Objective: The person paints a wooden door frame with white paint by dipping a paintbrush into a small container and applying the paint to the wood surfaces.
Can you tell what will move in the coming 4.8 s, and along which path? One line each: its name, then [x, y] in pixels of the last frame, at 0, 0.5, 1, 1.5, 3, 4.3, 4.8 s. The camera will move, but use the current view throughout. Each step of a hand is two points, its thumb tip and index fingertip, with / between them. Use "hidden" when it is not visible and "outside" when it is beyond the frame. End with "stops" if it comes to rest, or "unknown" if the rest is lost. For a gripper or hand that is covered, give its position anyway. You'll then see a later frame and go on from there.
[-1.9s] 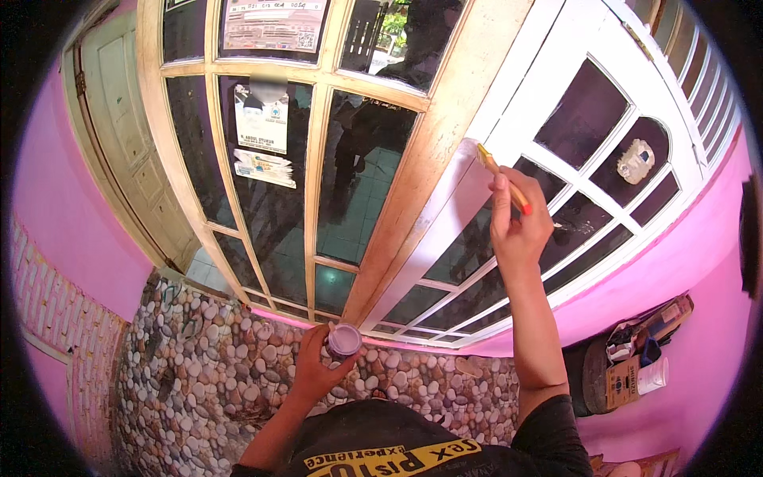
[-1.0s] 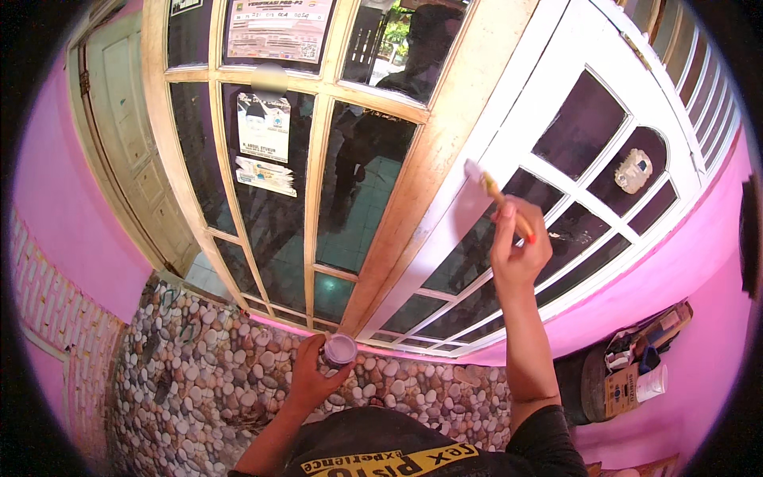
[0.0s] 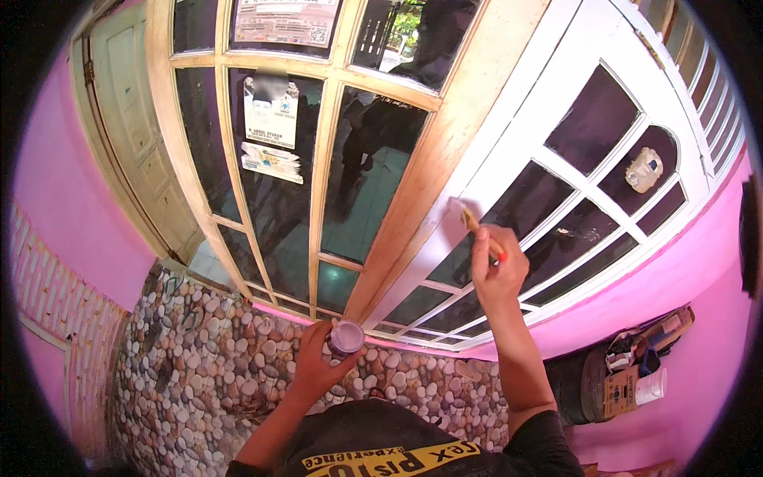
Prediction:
wooden paintbrush with red tip: [477, 230] [412, 326] [386, 328] [407, 320] [461, 276] [444, 245] [450, 256]
small paint container: [347, 339] [358, 328] [365, 332] [366, 329] [389, 299] [354, 331] [354, 335]
left hand: [358, 358]/[329, 325] [366, 345]/[346, 312] [372, 351]/[354, 315] [374, 347]/[355, 312] [398, 315]/[379, 285] [363, 348]/[340, 315] [363, 352]/[342, 319]
right hand: [479, 232]/[483, 230] [416, 324]/[420, 320] [383, 328]/[390, 322] [419, 310]/[421, 311] [482, 277]/[473, 276] [444, 257]/[446, 247] [449, 265]/[450, 260]

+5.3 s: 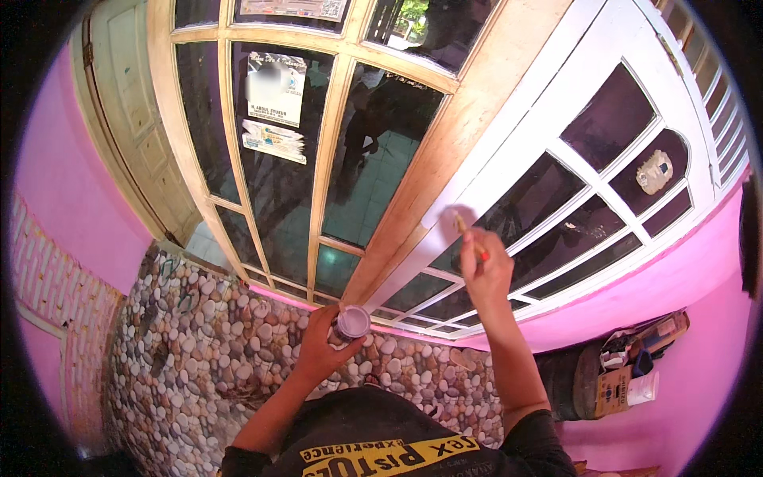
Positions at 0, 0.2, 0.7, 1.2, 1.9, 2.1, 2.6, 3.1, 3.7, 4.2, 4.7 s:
wooden paintbrush with red tip: [469, 236] [522, 197] [446, 247] [440, 245] [430, 259] [430, 254] [417, 269] [413, 274] [409, 271] [394, 297] [329, 302]
small paint container: [352, 323] [351, 323] [340, 325] [318, 331] [333, 337] [341, 337] [325, 318] [312, 310] [309, 316] [307, 307] [316, 304]
left hand: [362, 342]/[338, 308] [364, 343]/[339, 309] [349, 344]/[327, 308] [324, 350]/[307, 313] [343, 356]/[319, 324] [351, 354]/[329, 320] [328, 339]/[317, 302] [316, 332]/[305, 293] [316, 336]/[302, 300] [316, 326]/[299, 286] [324, 325]/[312, 288]
right hand: [467, 237]/[469, 235] [528, 201]/[527, 196] [443, 254]/[445, 248] [438, 254]/[441, 243] [430, 274]/[433, 262] [424, 263]/[425, 251] [416, 266]/[420, 266] [412, 279]/[416, 274] [407, 277]/[410, 270] [409, 299]/[410, 298] [329, 301]/[338, 298]

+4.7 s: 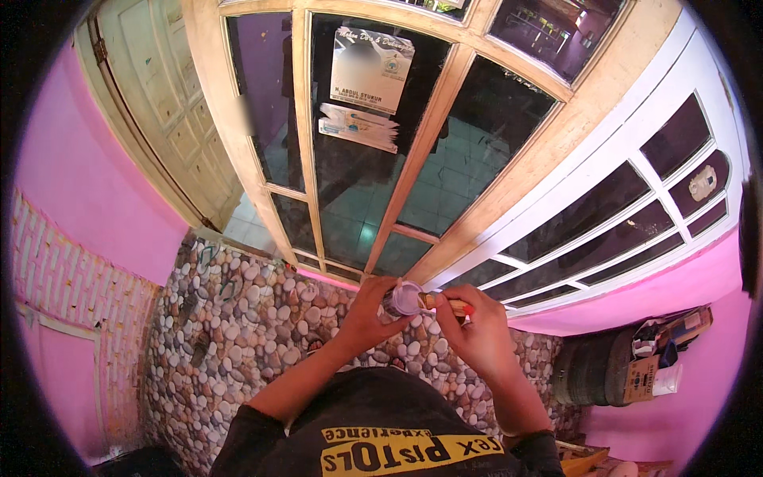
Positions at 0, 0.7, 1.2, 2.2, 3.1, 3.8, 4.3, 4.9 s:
wooden paintbrush with red tip: [436, 303] [439, 293] [462, 298] [499, 255] [472, 270] [487, 269] [529, 244] [483, 256]
small paint container: [403, 299] [402, 297] [413, 291] [378, 299] [373, 307] [368, 307] [369, 309] [362, 309]
left hand: [410, 320]/[398, 283] [410, 316]/[398, 279] [419, 313]/[406, 272] [384, 317]/[369, 284] [378, 324]/[364, 293] [377, 325]/[362, 294] [376, 326]/[362, 295] [373, 326]/[356, 294]
right hand: [438, 303]/[444, 298] [445, 288]/[449, 288] [491, 293]/[481, 296] [506, 261]/[501, 255] [484, 273]/[477, 269] [489, 270]/[490, 264] [529, 255]/[530, 244] [481, 271]/[483, 257]

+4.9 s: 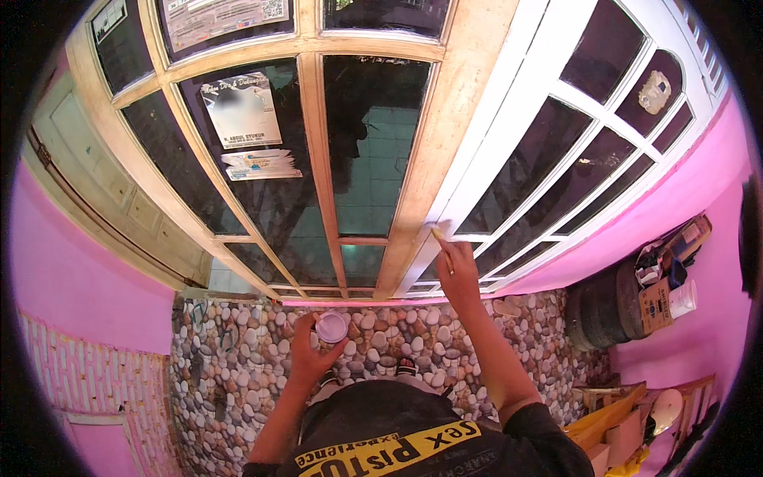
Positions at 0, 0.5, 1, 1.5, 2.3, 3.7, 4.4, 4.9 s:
wooden paintbrush with red tip: [441, 242] [438, 248] [426, 260] [428, 258] [456, 239] [458, 275] [388, 307] [405, 298]
small paint container: [331, 328] [328, 327] [332, 325] [331, 323] [333, 325] [356, 313] [367, 311] [374, 309]
left hand: [347, 341]/[322, 315] [343, 341]/[319, 315] [345, 337]/[321, 312] [344, 338]/[321, 315] [346, 338]/[322, 313] [367, 329]/[342, 298] [376, 328]/[357, 296] [382, 324]/[360, 294]
right hand: [443, 258]/[441, 243] [437, 261]/[437, 247] [430, 258]/[425, 259] [433, 260]/[429, 258] [465, 246]/[457, 239] [476, 277]/[479, 272] [390, 308]/[395, 302] [408, 297]/[414, 292]

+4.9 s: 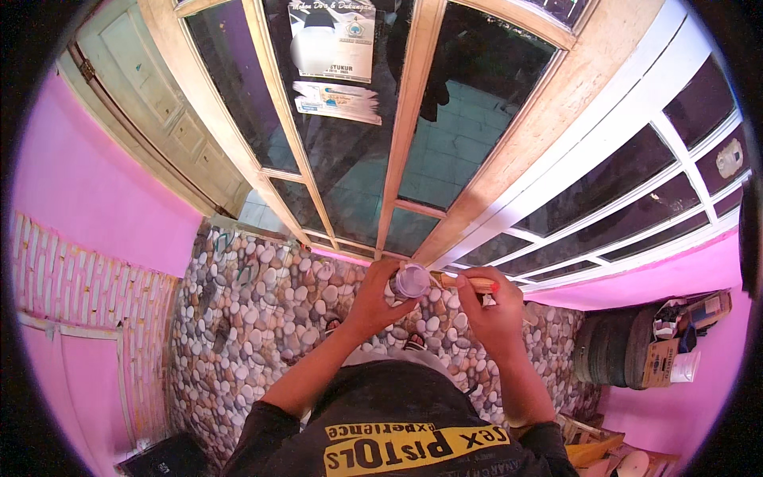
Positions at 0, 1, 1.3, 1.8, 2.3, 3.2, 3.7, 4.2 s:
wooden paintbrush with red tip: [453, 281] [481, 289] [468, 290] [476, 282] [468, 273] [466, 264] [471, 257] [473, 256]
small paint container: [411, 283] [437, 285] [427, 287] [418, 294] [411, 297] [402, 298] stops
left hand: [415, 301]/[401, 264] [442, 302]/[430, 269] [432, 303]/[423, 272] [422, 304]/[416, 283] [414, 307]/[408, 288] [404, 308]/[398, 290] stops
right hand: [457, 281]/[462, 277] [499, 284]/[495, 286] [488, 287]/[484, 289] [489, 286]/[485, 281] [471, 278]/[472, 274] [464, 263]/[470, 263] [470, 257]/[476, 256] [472, 256]/[474, 256]

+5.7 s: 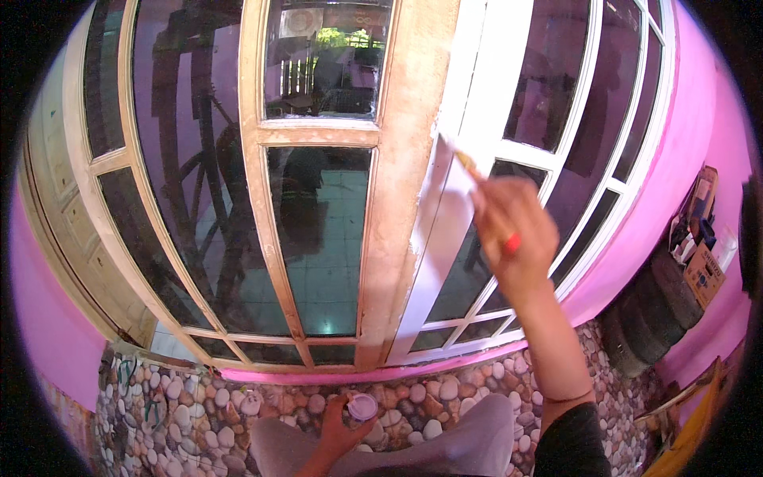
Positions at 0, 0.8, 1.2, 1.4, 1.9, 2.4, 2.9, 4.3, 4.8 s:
wooden paintbrush with red tip: [479, 185] [480, 266] [409, 373] [399, 374] [398, 370] [422, 360] [458, 316] [433, 295] [438, 281]
small paint container: [362, 408] [363, 400] [372, 387] [378, 385] [380, 384] [379, 379] [376, 381] [356, 408] [355, 407]
left hand: [372, 422]/[349, 398] [375, 414]/[350, 387] [384, 401]/[359, 374] [388, 400]/[364, 372] [391, 399]/[369, 372] [391, 394]/[367, 367] [390, 395]/[362, 369] [365, 417]/[345, 398] [364, 416]/[345, 398]
right hand: [478, 205]/[482, 188] [486, 267]/[486, 267] [409, 372]/[412, 369] [395, 371]/[401, 367] [395, 370]/[400, 366] [436, 346]/[433, 350] [478, 316]/[470, 315] [428, 288]/[442, 294] [432, 270]/[448, 281]

